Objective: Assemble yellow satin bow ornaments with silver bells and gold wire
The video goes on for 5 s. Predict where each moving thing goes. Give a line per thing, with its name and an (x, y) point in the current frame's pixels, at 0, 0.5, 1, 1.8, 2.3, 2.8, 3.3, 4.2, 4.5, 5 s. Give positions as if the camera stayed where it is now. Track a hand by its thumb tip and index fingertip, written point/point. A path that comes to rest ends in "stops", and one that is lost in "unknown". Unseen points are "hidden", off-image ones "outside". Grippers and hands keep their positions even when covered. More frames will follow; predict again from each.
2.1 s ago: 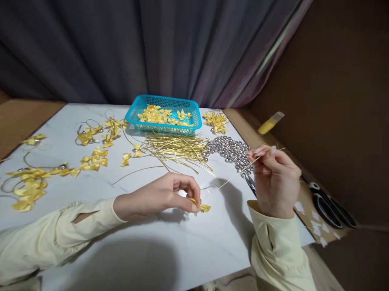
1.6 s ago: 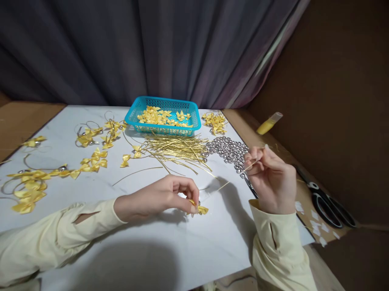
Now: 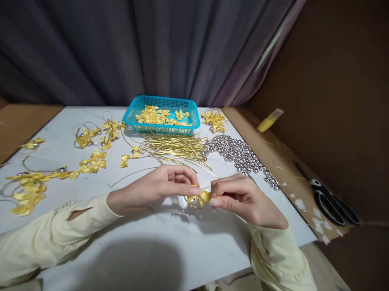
yellow satin bow with silver bell: (199, 198) (197, 197) (197, 196) (200, 191) (201, 195) (197, 198) (193, 209) (191, 198) stops
black thread snips: (261, 195) (261, 195) (261, 195) (261, 195) (261, 195) (261, 195) (261, 195) (257, 184) (279, 193) (232, 212)
thin gold wire strand: (210, 192) (205, 189) (204, 186) (206, 177) (204, 182) (203, 184) (199, 183) (205, 189) stops
left hand: (202, 192)/(198, 190) (199, 198)/(199, 188) (200, 194)/(202, 187) (200, 183)/(200, 183) (201, 189)/(202, 187) (200, 193)/(198, 192) (198, 204)/(197, 202) (200, 183)/(205, 194) stops
right hand: (209, 202)/(215, 213) (214, 188)/(211, 203) (216, 186)/(207, 197) (212, 178)/(211, 187) (207, 182)/(202, 189) (214, 181)/(202, 184) (206, 183)/(198, 184) (262, 192)/(259, 195) (281, 195)/(276, 189) (225, 218)/(219, 204)

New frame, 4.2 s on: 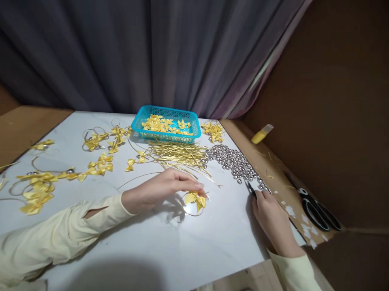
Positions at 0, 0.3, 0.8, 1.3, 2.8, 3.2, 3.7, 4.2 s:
black thread snips: (252, 192) (271, 200) (230, 214) (219, 206) (214, 206) (212, 204) (212, 201) (206, 196)
left hand: (203, 187)/(207, 197) (204, 187)/(208, 196) (204, 188)/(208, 197) (204, 187)/(207, 196) (203, 186)/(208, 194) (201, 180)/(208, 189) (201, 178)/(205, 186) (202, 182)/(209, 188)
right hand: (256, 199)/(253, 202) (273, 202)/(269, 197) (225, 219)/(219, 207) (216, 205)/(213, 220) (203, 204)/(201, 202) (203, 203)/(200, 200) (204, 197)/(201, 202) (206, 195)/(201, 199)

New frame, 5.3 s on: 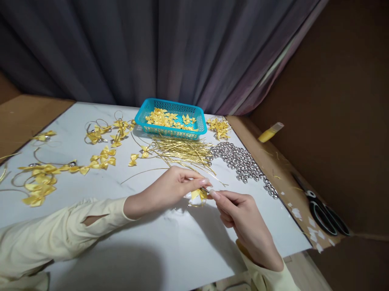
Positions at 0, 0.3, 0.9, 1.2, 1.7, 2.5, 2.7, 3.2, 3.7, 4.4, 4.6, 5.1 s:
yellow satin bow with silver bell: (198, 195) (198, 195) (199, 195) (198, 195) (198, 195) (196, 193) (197, 193) (196, 194) (196, 193) (183, 198) (183, 198) (189, 184)
black thread snips: (210, 193) (210, 193) (210, 194) (210, 194) (210, 194) (210, 192) (209, 193) (209, 192) (209, 192) (235, 200) (226, 193) hidden
left hand: (210, 182)/(214, 190) (209, 182)/(214, 190) (210, 182)/(214, 192) (208, 182)/(213, 192) (209, 183)/(214, 193) (208, 178)/(214, 184) (208, 179)/(214, 185) (208, 180)/(214, 187) (208, 179)/(213, 184) (157, 149)/(163, 153) (174, 181)/(177, 178) (187, 189)/(186, 186)
right hand: (212, 192)/(219, 211) (212, 191)/(226, 213) (211, 193)/(207, 203) (211, 192)/(208, 203) (210, 190)/(206, 201) (213, 190)/(207, 202) (211, 191)/(207, 202) (211, 190)/(207, 201) (210, 190)/(205, 200) (232, 198)/(231, 197) (224, 197)/(219, 189) (191, 181)/(188, 185)

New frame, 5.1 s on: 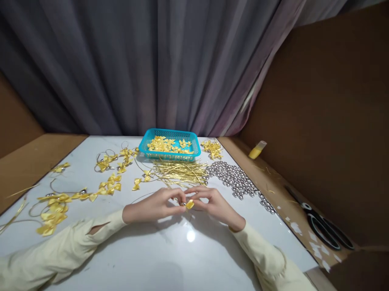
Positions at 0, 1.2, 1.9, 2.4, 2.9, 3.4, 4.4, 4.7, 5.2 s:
yellow satin bow with silver bell: (188, 204) (179, 166) (178, 169) (180, 168) (178, 169) (176, 170) (181, 166) stops
left hand: (185, 209)/(185, 206) (178, 164)/(180, 162) (177, 166)/(178, 165) (179, 165)/(178, 166) (177, 165)/(178, 164) (179, 169)/(178, 166) (178, 170)/(186, 180) (176, 176)/(173, 189) (174, 164)/(159, 181)
right hand: (189, 201)/(186, 205) (190, 161)/(185, 162) (195, 168)/(192, 167) (198, 176)/(186, 169) (194, 173)/(184, 169) (186, 172)/(182, 170) (195, 167)/(190, 170) (195, 170)/(191, 173) (194, 171)/(189, 175)

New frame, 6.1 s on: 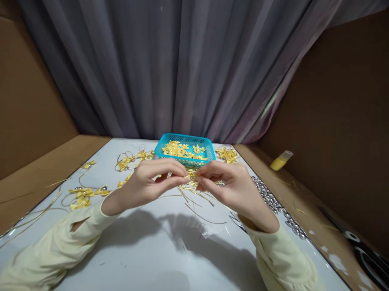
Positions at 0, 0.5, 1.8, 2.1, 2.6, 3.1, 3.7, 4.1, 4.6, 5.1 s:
yellow satin bow with silver bell: (191, 176) (188, 180) (188, 173) (188, 173) (197, 184) (188, 172) (194, 173) (196, 174) (231, 154) (229, 156)
left hand: (185, 179)/(187, 183) (184, 173)/(175, 189) (183, 168)/(178, 184) (182, 165)/(178, 183) (192, 177)/(202, 189) (192, 172)/(191, 181) (193, 182)/(193, 176) (191, 179)/(193, 177) (158, 190)/(161, 195) (133, 226)/(132, 241)
right hand: (203, 180)/(197, 182) (199, 185)/(192, 187) (194, 168)/(199, 169) (195, 168)/(198, 170) (198, 178)/(199, 176) (206, 166)/(207, 162) (197, 178)/(199, 186) (197, 178)/(200, 186) (231, 147)/(231, 148) unknown

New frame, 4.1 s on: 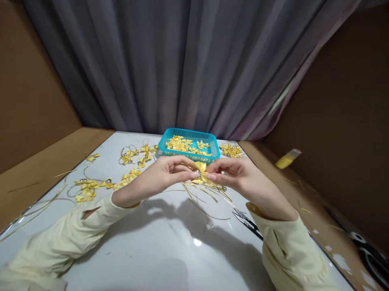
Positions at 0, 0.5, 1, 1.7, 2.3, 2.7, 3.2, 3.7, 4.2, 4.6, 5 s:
yellow satin bow with silver bell: (201, 170) (235, 151) stops
thin gold wire strand: (211, 217) (211, 217) (211, 217) (211, 217) (211, 217) (201, 209) (205, 196) (202, 194) (190, 204) (187, 204) (189, 199)
left hand: (199, 174)/(200, 172) (163, 184)/(165, 189) (139, 219)/(137, 233) (133, 202)/(112, 213) (139, 202)/(120, 214) (143, 205)/(123, 212) (127, 206)/(108, 217) (113, 229)/(100, 232) outside/(171, 288) (206, 228)/(202, 222) (199, 226)/(193, 241)
right hand: (205, 174)/(208, 182) (237, 143)/(236, 145) unknown

